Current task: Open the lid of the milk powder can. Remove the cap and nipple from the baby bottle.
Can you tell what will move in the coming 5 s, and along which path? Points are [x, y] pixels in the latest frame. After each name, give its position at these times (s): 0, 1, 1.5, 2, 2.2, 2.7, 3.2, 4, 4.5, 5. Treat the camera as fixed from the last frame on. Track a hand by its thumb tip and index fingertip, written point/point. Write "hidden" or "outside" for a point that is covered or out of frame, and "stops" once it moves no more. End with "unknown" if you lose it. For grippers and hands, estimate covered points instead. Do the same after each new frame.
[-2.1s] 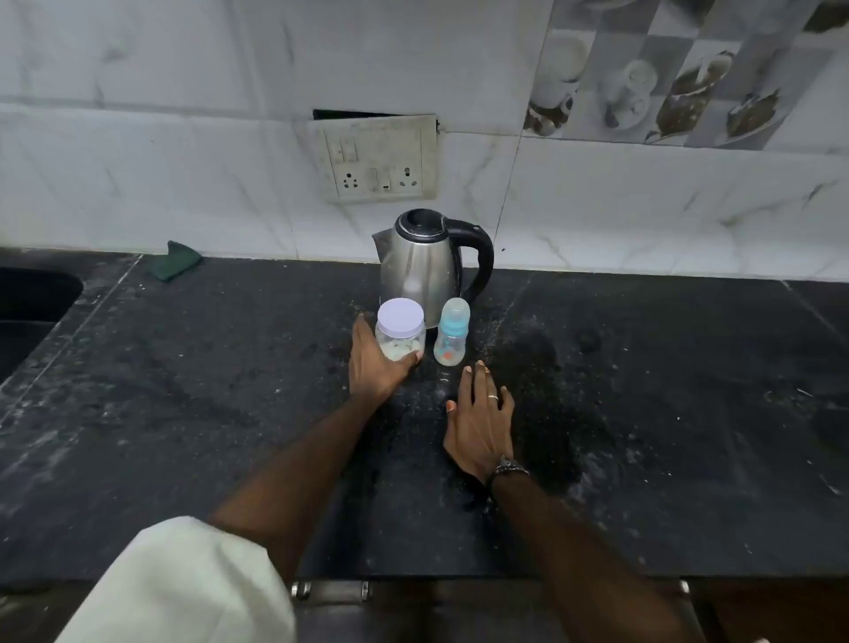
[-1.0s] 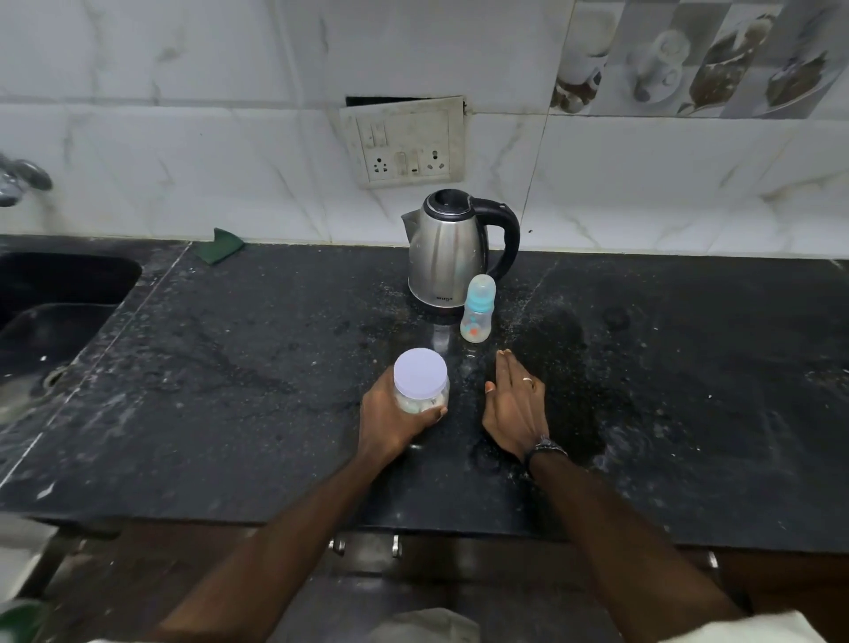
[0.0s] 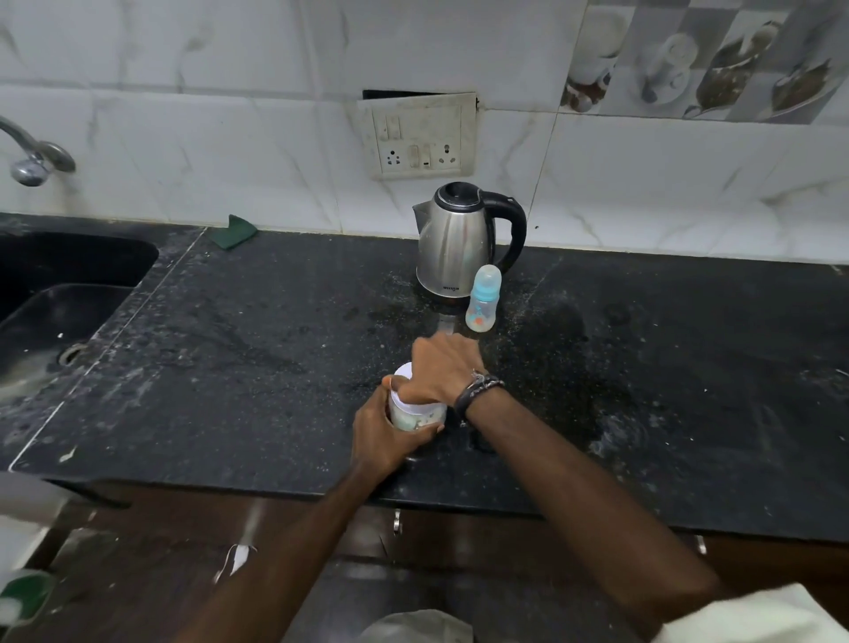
lavender jar lid: [410, 382] [403, 385] [404, 385] [409, 398] [401, 381] [439, 384] [455, 452] stops
clear baby bottle: [482, 312] [482, 312] [482, 312] [482, 312] [482, 312] [482, 312] [482, 312] [481, 312] [479, 312] [486, 345]
clear bottle cap: [488, 276] [488, 276] [488, 276] [488, 276] [488, 276] [488, 276] [488, 276] [488, 276] [485, 275] [493, 308]
nipple with blue ring: [486, 292] [486, 292] [486, 292] [486, 292] [486, 292] [486, 292] [486, 292] [485, 292] [481, 290] [489, 322]
right hand: [389, 375]/[426, 363] [380, 397]/[392, 390] [388, 387]/[409, 370] [374, 363]/[419, 353] [376, 378]/[419, 371] [433, 409]/[429, 377] [457, 475]/[473, 443] [486, 300]/[507, 286] [474, 291]/[487, 270] [482, 323]/[494, 310]

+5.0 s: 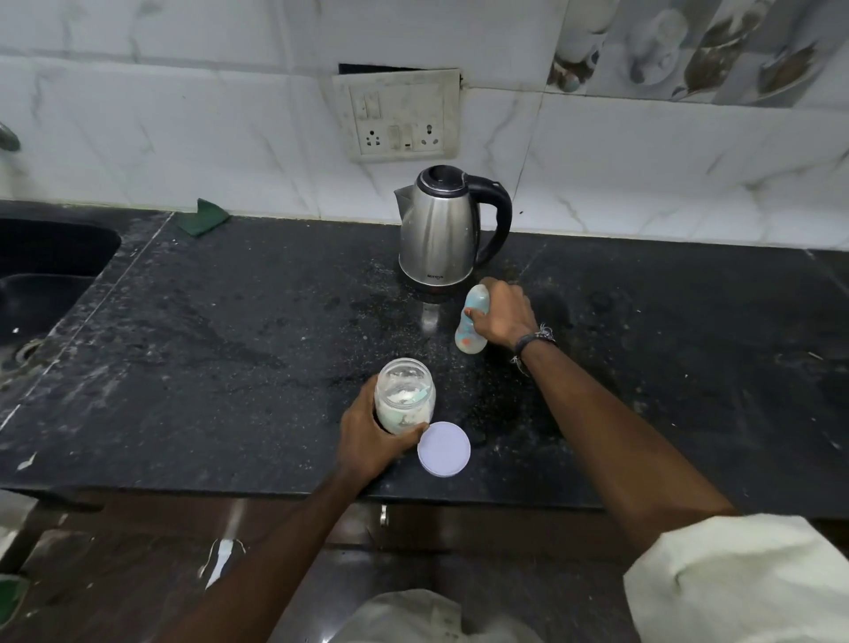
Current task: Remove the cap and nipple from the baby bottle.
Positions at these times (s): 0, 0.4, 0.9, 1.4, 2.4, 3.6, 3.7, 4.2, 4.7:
clear baby bottle: [471, 334] [482, 375] [483, 401] [493, 400] [485, 400] stops
clear bottle cap: [478, 297] [491, 337] [492, 363] [495, 368] hidden [578, 404] [579, 404] [589, 406] [589, 406]
nipple with blue ring: [474, 312] [486, 349] [486, 374] [488, 380] [491, 390] [496, 375] stops
left hand: [430, 430]/[396, 376] [431, 433]/[396, 378] [456, 426]/[367, 347] [512, 412]/[462, 352] [507, 398]/[487, 380] [507, 401]/[485, 369] [507, 402]/[485, 370] [502, 398]/[482, 378] [498, 402]/[482, 378]
right hand: [467, 313]/[479, 299] [474, 353]/[492, 336] [472, 378]/[500, 351] [478, 383]/[501, 348] [485, 368]/[487, 344] [571, 423]/[592, 375] [570, 420]/[591, 375] [477, 376]/[506, 362] [478, 378]/[505, 365]

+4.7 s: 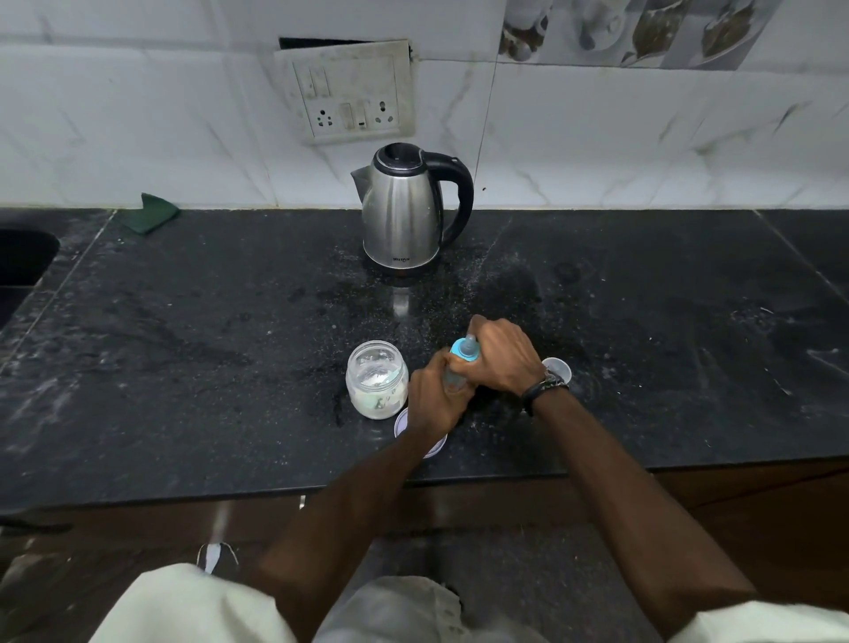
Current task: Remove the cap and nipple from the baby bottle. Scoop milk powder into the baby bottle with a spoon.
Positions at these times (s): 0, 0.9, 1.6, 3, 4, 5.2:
clear baby bottle: [455, 375] [457, 376] [460, 370] [466, 374] [441, 397] [441, 397]
nipple with blue ring: [464, 349] [459, 346] [495, 350] [516, 416] [506, 422] hidden
left hand: [472, 380]/[455, 358] [479, 376]/[455, 357] [478, 376]/[458, 353] [489, 391]/[452, 352] [450, 359]/[370, 297] [406, 400]/[356, 354]
right hand: [450, 357]/[476, 343] [439, 343]/[474, 331] [488, 366]/[489, 325] [504, 413]/[516, 371] [397, 314]/[406, 321] [391, 376]/[383, 356]

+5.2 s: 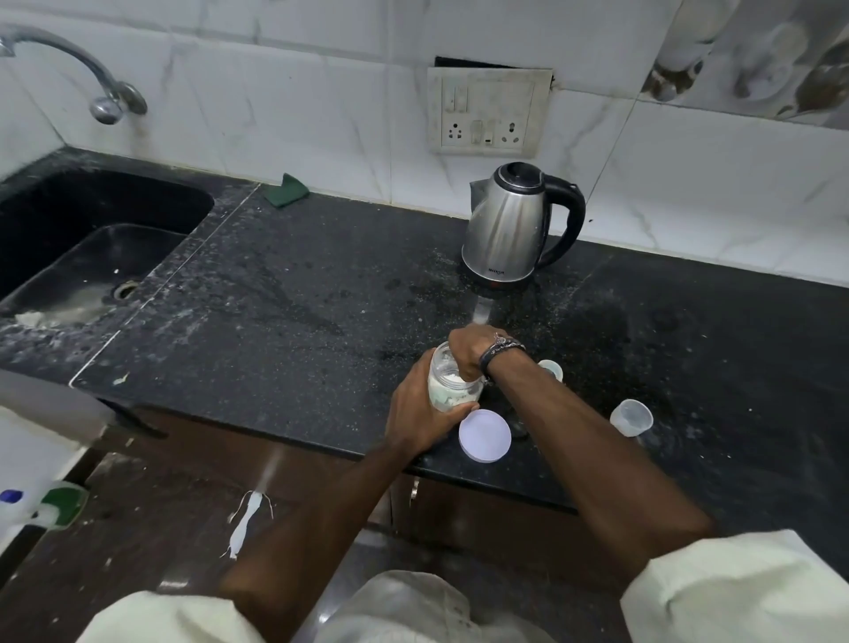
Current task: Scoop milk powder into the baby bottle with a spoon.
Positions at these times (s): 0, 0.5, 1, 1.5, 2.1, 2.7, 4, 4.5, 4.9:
pale green measuring spoon: hidden hidden hidden [452, 369] [455, 368] [453, 371] [471, 363] stops
right hand: [470, 375]/[464, 355] [454, 371]/[467, 353] [449, 369]/[461, 362] [461, 363]/[479, 369] [465, 352]/[481, 360] [462, 363]/[473, 370] [494, 352]/[513, 363] [494, 351]/[505, 359] [496, 351]/[508, 358]

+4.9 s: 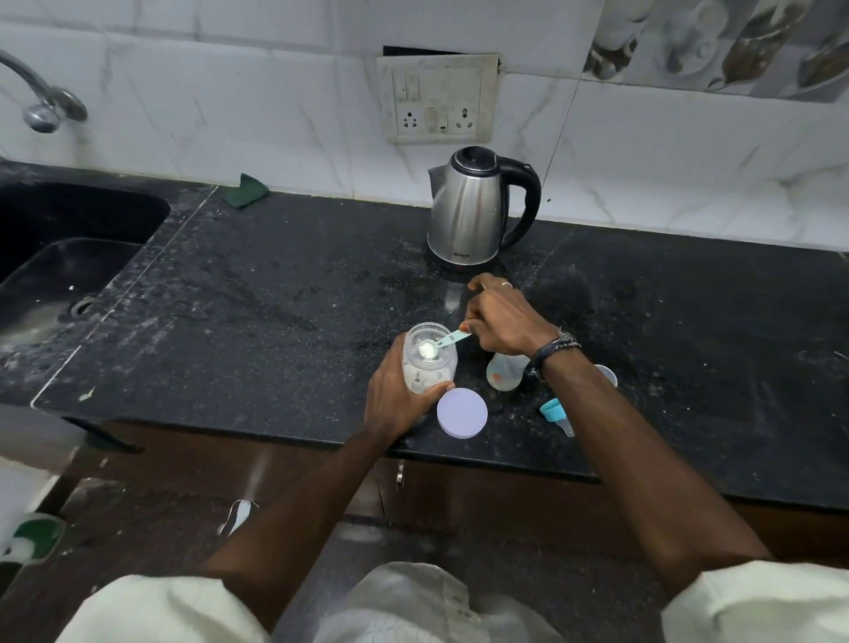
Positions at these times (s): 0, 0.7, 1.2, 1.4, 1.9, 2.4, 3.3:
pale green measuring spoon: [442, 343] [502, 307] [540, 332] [533, 339] [521, 342] hidden hidden
left hand: [453, 384]/[416, 337] [495, 359]/[435, 295] [548, 365]/[502, 305] [543, 372]/[501, 313] [528, 369]/[492, 321] [528, 364]/[501, 327] [527, 367]/[503, 334]
right hand: [465, 329]/[476, 335] [533, 293]/[539, 309] [569, 319]/[587, 339] [559, 324]/[579, 338] [531, 320]/[550, 311] [514, 331]/[522, 324] [506, 336]/[524, 327]

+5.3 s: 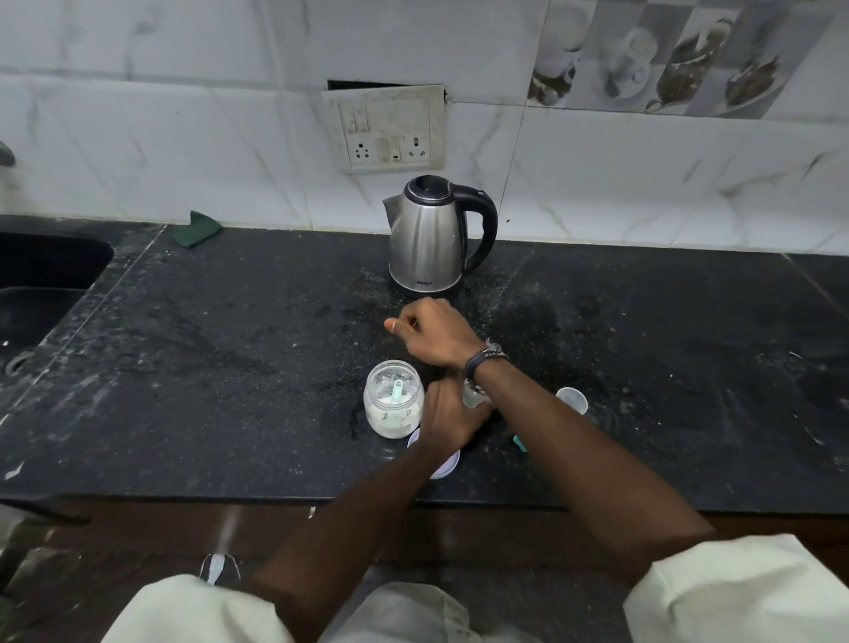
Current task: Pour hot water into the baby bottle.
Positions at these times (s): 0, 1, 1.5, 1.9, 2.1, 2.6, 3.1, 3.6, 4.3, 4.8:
steel electric kettle: [428, 235] [428, 235] [431, 231] [434, 237] [438, 243] [467, 288] [525, 300] [536, 306] [546, 317] [552, 318]
right hand: [387, 322]/[409, 344] [493, 211]/[491, 231] [475, 173]/[473, 210] [484, 197]/[479, 222] [490, 206]/[487, 230] [530, 242]/[529, 266] [590, 237]/[583, 254] [579, 227]/[577, 248] [562, 234]/[570, 252] [556, 240]/[583, 247]

